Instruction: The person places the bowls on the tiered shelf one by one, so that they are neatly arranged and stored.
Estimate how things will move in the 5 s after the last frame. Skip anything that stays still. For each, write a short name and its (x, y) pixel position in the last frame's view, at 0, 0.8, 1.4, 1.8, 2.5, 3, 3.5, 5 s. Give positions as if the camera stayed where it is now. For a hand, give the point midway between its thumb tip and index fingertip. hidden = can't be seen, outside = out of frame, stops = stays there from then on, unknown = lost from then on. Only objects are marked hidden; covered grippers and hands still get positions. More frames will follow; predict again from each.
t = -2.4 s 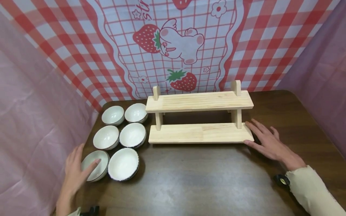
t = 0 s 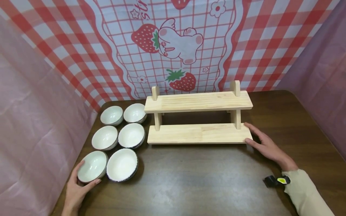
pale green bowl with brown rim: (92, 167) (90, 166) (89, 160) (92, 155) (99, 144) (114, 136) (124, 132) (167, 111)
left hand: (96, 169) (94, 170) (92, 164) (93, 160) (102, 149) (115, 140) (126, 135) (167, 113)

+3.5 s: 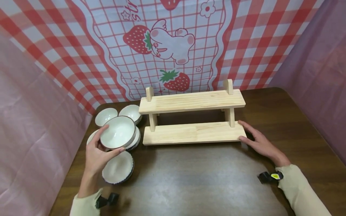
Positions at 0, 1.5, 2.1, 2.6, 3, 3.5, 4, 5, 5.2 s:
pale green bowl with brown rim: (118, 133) (160, 112) (175, 105) (184, 101) (189, 98) (199, 96) (206, 93) (217, 91) (218, 91)
left hand: (120, 136) (161, 113) (175, 107) (185, 102) (190, 100) (199, 97) (206, 94) (216, 92) (218, 92)

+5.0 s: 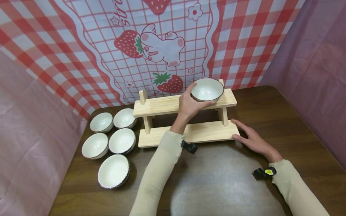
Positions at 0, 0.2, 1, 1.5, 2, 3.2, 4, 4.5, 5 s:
pale green bowl with brown rim: (208, 91) (209, 91) (214, 90) stops
left hand: (207, 92) (209, 92) (214, 90) (214, 90) (208, 92) (179, 104) (167, 115) (158, 121) (146, 130)

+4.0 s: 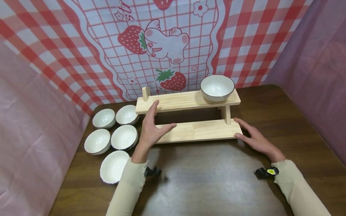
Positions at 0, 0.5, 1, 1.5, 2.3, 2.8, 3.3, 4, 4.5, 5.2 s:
left hand: (170, 112) (161, 119) (149, 127) (137, 135) (118, 150) (115, 156) (118, 162) (120, 170) stops

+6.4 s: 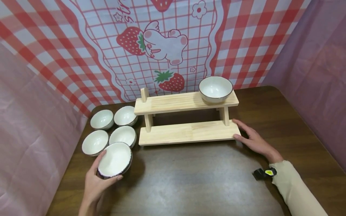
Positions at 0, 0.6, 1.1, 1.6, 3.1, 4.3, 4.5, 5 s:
white bowl with dark blue patterned outside: (115, 160) (118, 151) (122, 143) (127, 134) (154, 112) (169, 100) (171, 98) (176, 96)
left hand: (117, 163) (122, 153) (125, 145) (131, 136) (157, 114) (171, 102) (173, 100) (178, 97)

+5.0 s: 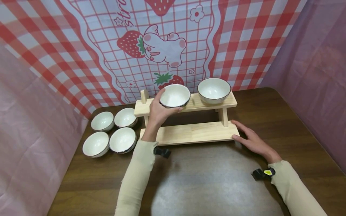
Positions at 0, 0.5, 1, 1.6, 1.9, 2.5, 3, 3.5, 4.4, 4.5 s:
white bowl with dark blue patterned outside: (175, 97) (178, 95) (180, 94) stops
left hand: (177, 98) (180, 96) (182, 95) (183, 95) (183, 93) (181, 93) (175, 94) (167, 99) (144, 111) (141, 113)

